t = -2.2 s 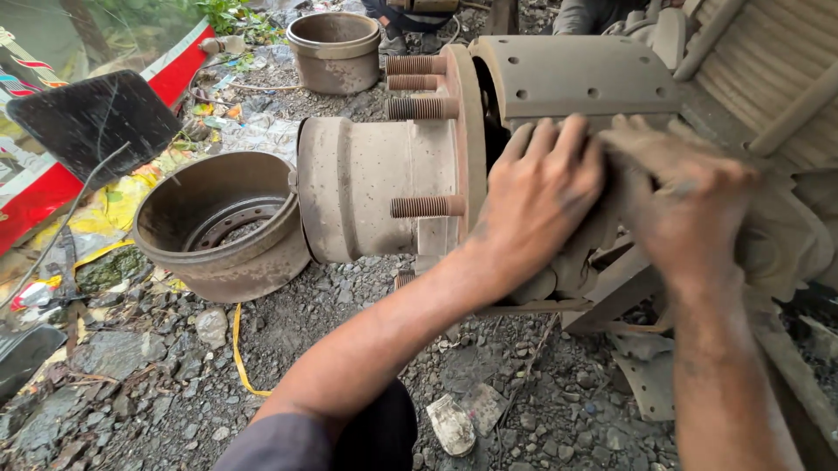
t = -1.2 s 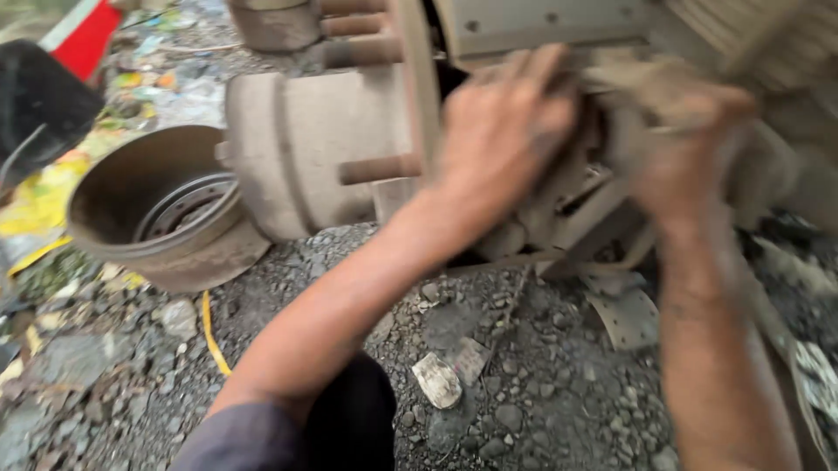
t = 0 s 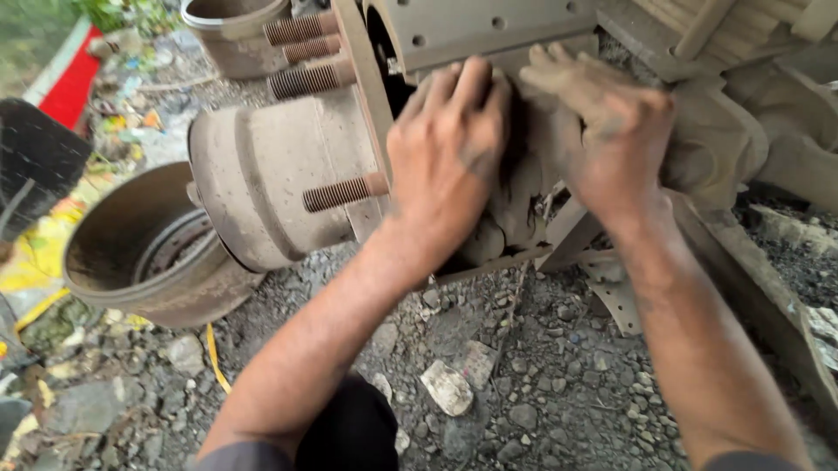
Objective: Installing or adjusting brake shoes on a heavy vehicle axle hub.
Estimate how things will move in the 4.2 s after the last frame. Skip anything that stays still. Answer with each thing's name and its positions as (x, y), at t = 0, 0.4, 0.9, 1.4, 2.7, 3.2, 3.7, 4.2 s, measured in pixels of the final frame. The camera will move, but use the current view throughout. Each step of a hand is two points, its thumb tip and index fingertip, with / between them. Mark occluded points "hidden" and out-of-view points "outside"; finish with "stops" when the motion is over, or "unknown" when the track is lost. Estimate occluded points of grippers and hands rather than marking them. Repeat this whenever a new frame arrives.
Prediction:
flat gray rectangular strip: (513, 62) (520, 97) (512, 97) (519, 115) (521, 81) (532, 125) (525, 168) (531, 169)
left hand: (487, 124)/(490, 94) (495, 152)/(496, 115) (488, 147)/(490, 108) (499, 164)/(499, 124) (495, 125)/(498, 95) (510, 181)/(512, 146) (506, 216)/(506, 182) (512, 215)/(511, 177)
right hand: (570, 84)/(534, 79) (560, 107)/(537, 104) (554, 100)/(526, 97) (562, 113)/(539, 113) (568, 90)/(546, 86) (580, 135)/(550, 129) (576, 168)/(546, 165) (582, 173)/(558, 171)

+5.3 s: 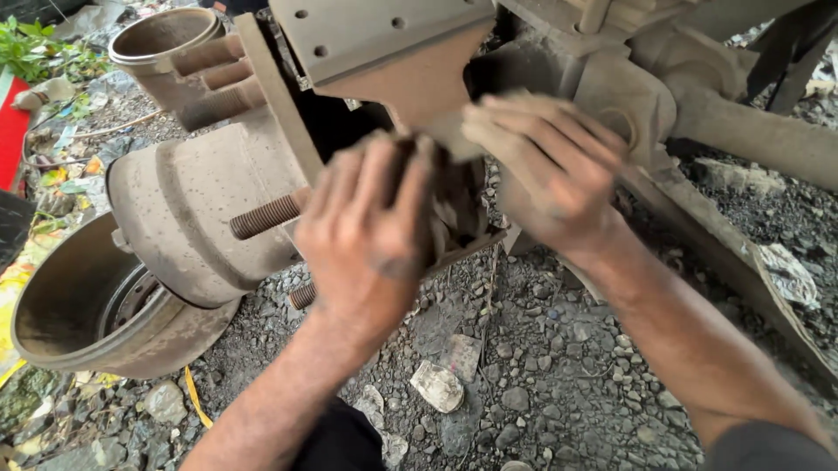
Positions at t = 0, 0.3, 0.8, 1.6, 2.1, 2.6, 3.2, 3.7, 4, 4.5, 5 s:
flat gray rectangular strip: (445, 133) (423, 114) (440, 118) (451, 70) hidden hidden (428, 93) (424, 106) (421, 70) (439, 99) hidden
left hand: (424, 172)/(419, 145) (413, 160)/(415, 125) (419, 142)/(426, 126) (412, 113)/(430, 89) (410, 122)/(424, 92) (407, 129)/(434, 83) (413, 145)/(407, 111) (410, 150)/(405, 110) (410, 124)/(408, 91) (415, 137)/(418, 107) (432, 120)/(440, 108)
right hand: (486, 125)/(474, 126) (475, 113)/(444, 108) (483, 124)/(459, 119) (495, 94)/(467, 73) (498, 75)/(467, 56) unknown

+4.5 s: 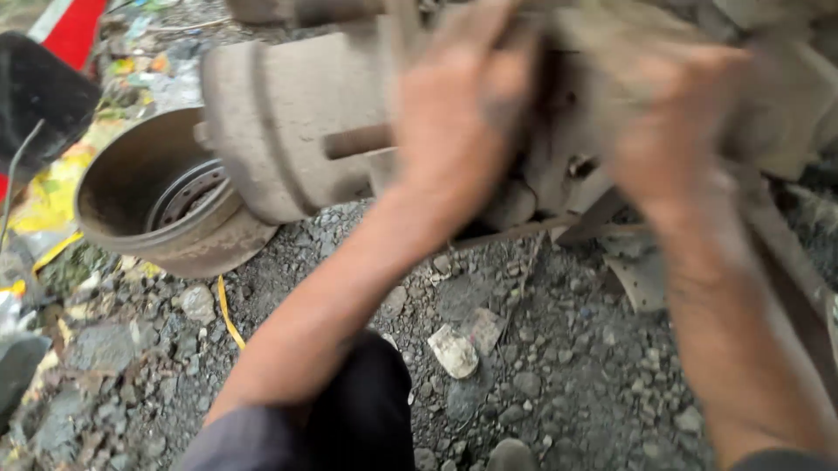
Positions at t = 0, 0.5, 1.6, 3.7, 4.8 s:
left hand: (508, 70)/(522, 32) (530, 52)/(546, 38) (538, 56)/(561, 6) (495, 71)/(518, 39) (240, 54)/(168, 15)
right hand: (610, 47)/(579, 17) (600, 62)/(569, 36) (612, 5)/(609, 2) unknown

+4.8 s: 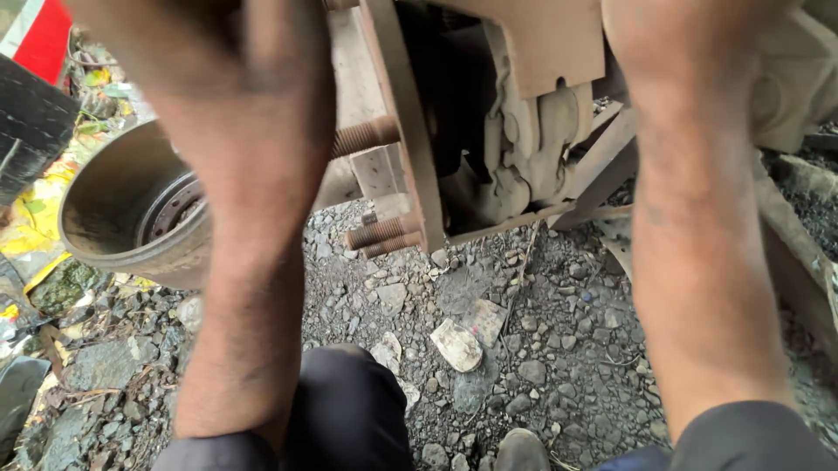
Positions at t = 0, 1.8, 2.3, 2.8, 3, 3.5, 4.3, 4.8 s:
right hand: (540, 50)/(560, 11) (600, 168)/(603, 162) (589, 142)/(589, 136) (650, 58)/(645, 53) outside outside outside outside

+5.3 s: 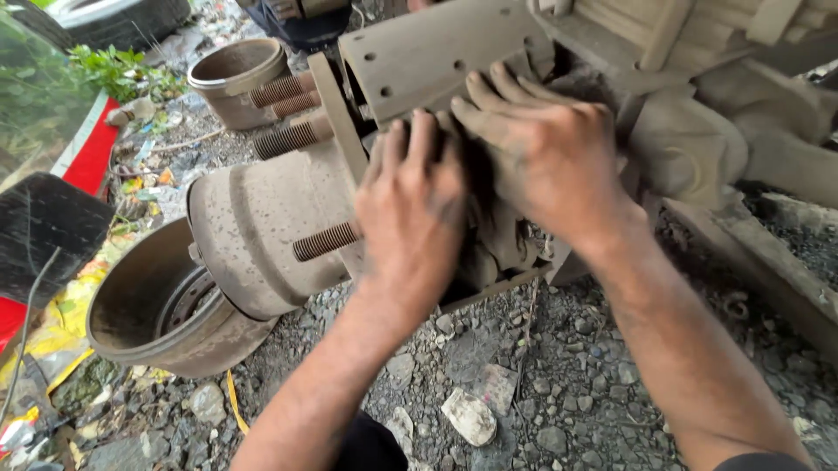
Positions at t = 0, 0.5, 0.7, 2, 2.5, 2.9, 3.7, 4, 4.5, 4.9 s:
flat gray rectangular strip: (448, 101) (451, 109) (495, 71) (472, 112) (463, 124) (469, 116) (493, 186) (495, 116) (498, 128) (506, 141)
left hand: (439, 163)/(437, 116) (442, 174)/(446, 122) (480, 139)/(485, 94) (452, 175)/(460, 121) (455, 183)/(456, 132) (456, 170)/(463, 128) (487, 240)/(484, 191) (488, 180)/(488, 136) (492, 177)/(489, 134) (499, 182)/(495, 140)
right hand: (493, 115)/(460, 99) (502, 122)/(468, 112) (534, 89)/(509, 75) (509, 132)/(477, 116) (503, 142)/(475, 127) (507, 124)/(486, 109) (530, 202)/(510, 177) (532, 133)/(510, 114) (539, 133)/(517, 118) (541, 136)/(524, 125)

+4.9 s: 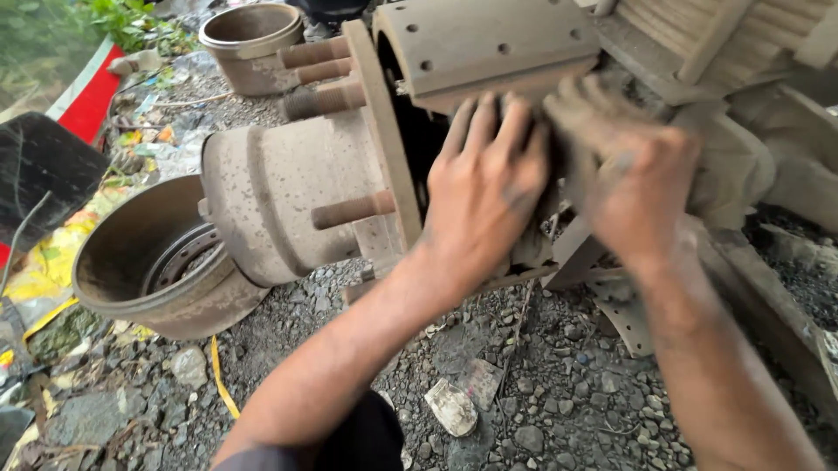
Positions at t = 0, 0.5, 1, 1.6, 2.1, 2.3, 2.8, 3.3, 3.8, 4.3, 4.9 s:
flat gray rectangular strip: (538, 111) (485, 95) (507, 97) (528, 159) (523, 163) (549, 87) (540, 96) (525, 87) (501, 83) (475, 85) (536, 144)
left hand: (524, 154)/(528, 109) (458, 139)/(465, 108) (485, 144)/(497, 112) (506, 204)/(513, 163) (500, 201)/(510, 161) (517, 145)/(527, 97) (511, 151)/(522, 103) (515, 150)/(506, 93) (487, 130)/(487, 90) (448, 146)/(463, 94) (510, 200)/(522, 160)
right hand: (575, 110)/(560, 97) (524, 111)/(510, 103) (558, 111)/(537, 97) (570, 165)/(549, 149) (568, 166)/(544, 152) (591, 111)/(560, 97) (577, 112)/(554, 104) (562, 98)/(548, 94) (551, 97)/(525, 89) (527, 88)/(505, 86) (582, 145)/(560, 139)

